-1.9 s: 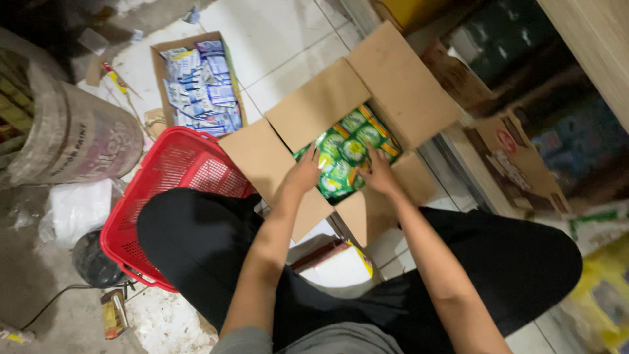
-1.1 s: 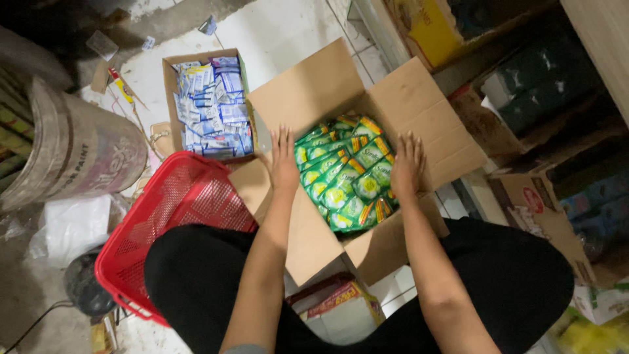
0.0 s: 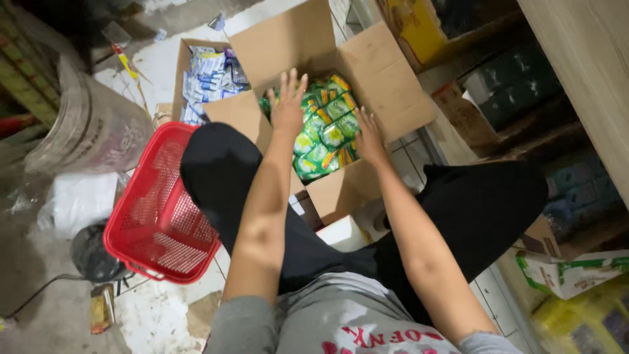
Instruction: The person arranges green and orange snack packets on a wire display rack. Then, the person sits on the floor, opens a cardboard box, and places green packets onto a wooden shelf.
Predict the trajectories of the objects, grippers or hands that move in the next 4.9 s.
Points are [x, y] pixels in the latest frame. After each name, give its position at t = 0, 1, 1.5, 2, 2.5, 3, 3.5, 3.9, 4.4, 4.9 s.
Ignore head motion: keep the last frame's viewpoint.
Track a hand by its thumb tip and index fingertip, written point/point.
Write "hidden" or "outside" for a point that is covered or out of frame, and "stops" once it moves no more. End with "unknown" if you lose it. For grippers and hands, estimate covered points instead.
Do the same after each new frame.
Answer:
green Sunlight soap pouch: hidden hidden [322, 143] [323, 150] [361, 183] [405, 195] [407, 190] [417, 165] [427, 174] [448, 190]
left hand: [301, 112]/[304, 76] [316, 132]/[306, 94] [315, 132]/[307, 98] [321, 138]/[304, 101] [333, 155]/[317, 124] [367, 157]/[355, 120] [367, 162]/[358, 118] [355, 126]/[358, 85] [335, 135]/[341, 104] [374, 138]/[354, 52]
right hand: [359, 134]/[359, 109] [309, 148]/[324, 108] [320, 135]/[328, 122] [331, 133]/[331, 126] [383, 145]/[366, 128] [427, 149]/[423, 137] [430, 138]/[428, 126] [447, 117]/[450, 106] [449, 112]/[453, 99] [464, 118]/[465, 101]

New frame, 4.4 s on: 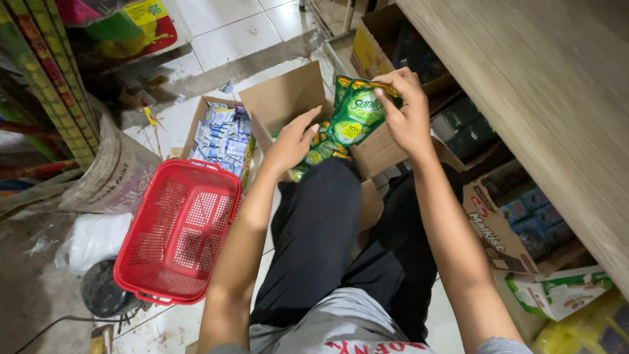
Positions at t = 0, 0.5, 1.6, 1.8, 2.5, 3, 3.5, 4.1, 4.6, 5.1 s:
green Sunlight soap pouch: [358, 112] [365, 113] [477, 82] [539, 62] outside outside outside stops
green Sunlight soap pouch: hidden hidden hidden [479, 60] [442, 23] [428, 24] [424, 27] outside outside outside
green Sunlight soap pouch: hidden hidden hidden hidden [396, 30] [382, 43] [378, 46] [382, 39] [372, 54] [385, 56]
left hand: [316, 125]/[319, 105] [335, 109]/[319, 62] [442, 60]/[429, 73] [459, 38]/[448, 57] [421, 3]/[414, 18] [403, 15]/[397, 35] [397, 16]/[392, 36] [374, 1]/[373, 26] [363, 19]/[366, 35] [379, 23]/[379, 41]
right hand: [376, 91]/[376, 82] [381, 89]/[379, 79] [490, 82]/[475, 81] [558, 58]/[536, 67] outside outside outside outside outside outside

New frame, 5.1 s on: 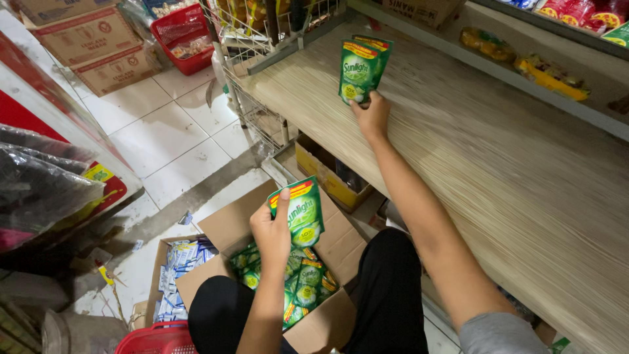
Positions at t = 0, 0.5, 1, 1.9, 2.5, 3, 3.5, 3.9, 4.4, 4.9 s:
green Sunlight soap pouch: [301, 212] [301, 209] [345, 90] [328, 114] stops
left hand: [284, 192]/[292, 200] [290, 180]/[293, 185] [266, 187]/[282, 170] [272, 227]/[278, 218] [269, 290]/[271, 283] [277, 280]/[277, 274] [261, 276]/[259, 274] [244, 278]/[243, 275] [237, 280]/[241, 274] [258, 271]/[255, 269]
right hand: [351, 102]/[362, 101] [328, 195]/[320, 180] [348, 93]/[348, 101] [364, 116]/[393, 101] [306, 280]/[312, 268] [300, 269]/[302, 263] [297, 260]/[302, 252] [293, 252]/[295, 247] [290, 253]/[296, 249] [263, 263]/[263, 260]

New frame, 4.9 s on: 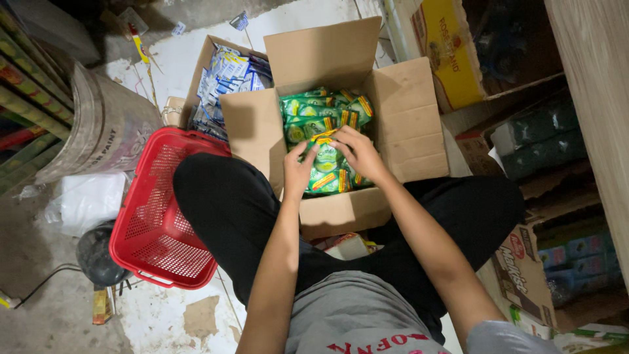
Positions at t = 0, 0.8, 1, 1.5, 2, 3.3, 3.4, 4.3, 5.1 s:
green Sunlight soap pouch: hidden hidden hidden hidden hidden [568, 238] [608, 191] outside outside
green Sunlight soap pouch: hidden hidden hidden [371, 193] [404, 234] [400, 173] [388, 156] [417, 209] [407, 203]
left hand: [318, 147]/[314, 142] [277, 146]/[276, 142] [277, 145]/[272, 144] [355, 159]/[347, 147] [383, 189]/[375, 170] [407, 131]/[392, 117] [384, 115]/[362, 106] [424, 167]/[412, 153] [409, 157]/[398, 144]
right hand: [332, 145]/[334, 140] [330, 137]/[329, 129] [341, 143]/[339, 138] [390, 169]/[395, 143] [439, 201]/[442, 176] [529, 158]/[511, 153] [595, 123]/[571, 117] outside [506, 96]/[514, 76]

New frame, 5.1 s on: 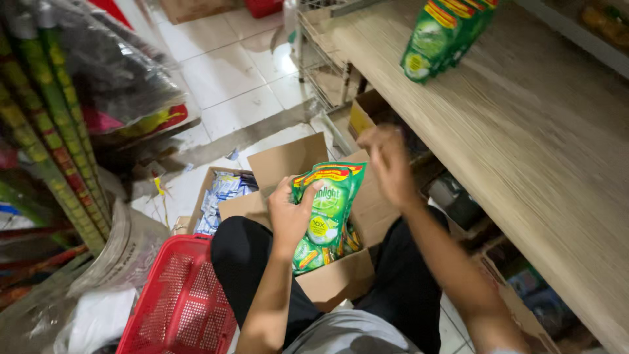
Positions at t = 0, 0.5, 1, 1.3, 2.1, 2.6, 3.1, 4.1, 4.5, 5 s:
green Sunlight soap pouch: hidden [343, 189] [424, 44] [419, 51] [410, 43] stops
green Sunlight soap pouch: [327, 207] [314, 208] [314, 207] [318, 208] [345, 194] [409, 194] [412, 192] [485, 76] [493, 46] [522, 30]
green Sunlight soap pouch: hidden hidden hidden hidden hidden [361, 182] [354, 179] [369, 192] [366, 200] [368, 189]
left hand: [319, 182]/[314, 178] [308, 184]/[303, 181] [299, 187]/[293, 184] [304, 188]/[299, 185] [326, 175]/[320, 171] [381, 173]/[377, 157] [364, 162]/[366, 165] [349, 164]/[353, 167] [349, 172]/[354, 175] [350, 161]/[354, 165]
right hand: [370, 149]/[371, 139] [358, 167]/[359, 169] [447, 35]/[438, 57] [408, 72]/[424, 68] [376, 142]/[378, 128] [412, 170]/[412, 178] [421, 165]/[423, 171] [460, 103]/[479, 98] [472, 73]/[493, 65] [430, 137]/[429, 121]

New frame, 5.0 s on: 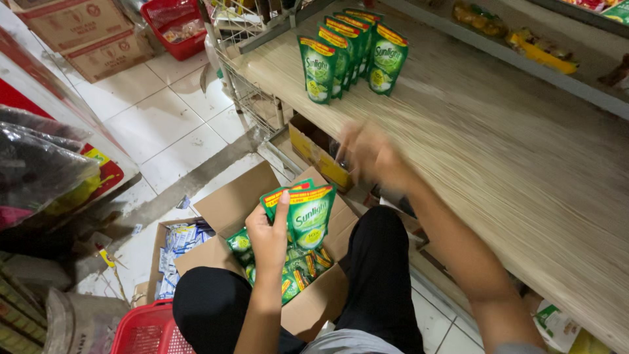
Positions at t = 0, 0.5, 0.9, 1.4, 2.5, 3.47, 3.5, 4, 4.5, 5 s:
green Sunlight soap pouch: [310, 216] [367, 117] [376, 83] [382, 65] hidden hidden hidden hidden hidden hidden
green Sunlight soap pouch: [283, 205] [291, 212] [290, 219] [290, 220] [376, 75] [371, 70] [371, 69] hidden hidden hidden
left hand: [284, 194]/[291, 197] [279, 197]/[286, 198] [275, 203]/[283, 204] [278, 206]/[287, 208] [292, 192]/[294, 173] [287, 213]/[292, 204] [285, 216]/[290, 208] [250, 256]/[250, 249] [271, 263]/[257, 249] [283, 278]/[266, 248]
right hand: [353, 154]/[350, 138] [389, 94]/[384, 102] [364, 103]/[376, 96] [378, 91]/[388, 87] [384, 90]/[383, 98] [369, 100]/[386, 85] [369, 102]/[386, 87] [296, 230]/[294, 217] [297, 270]/[296, 245] [292, 273]/[300, 239]

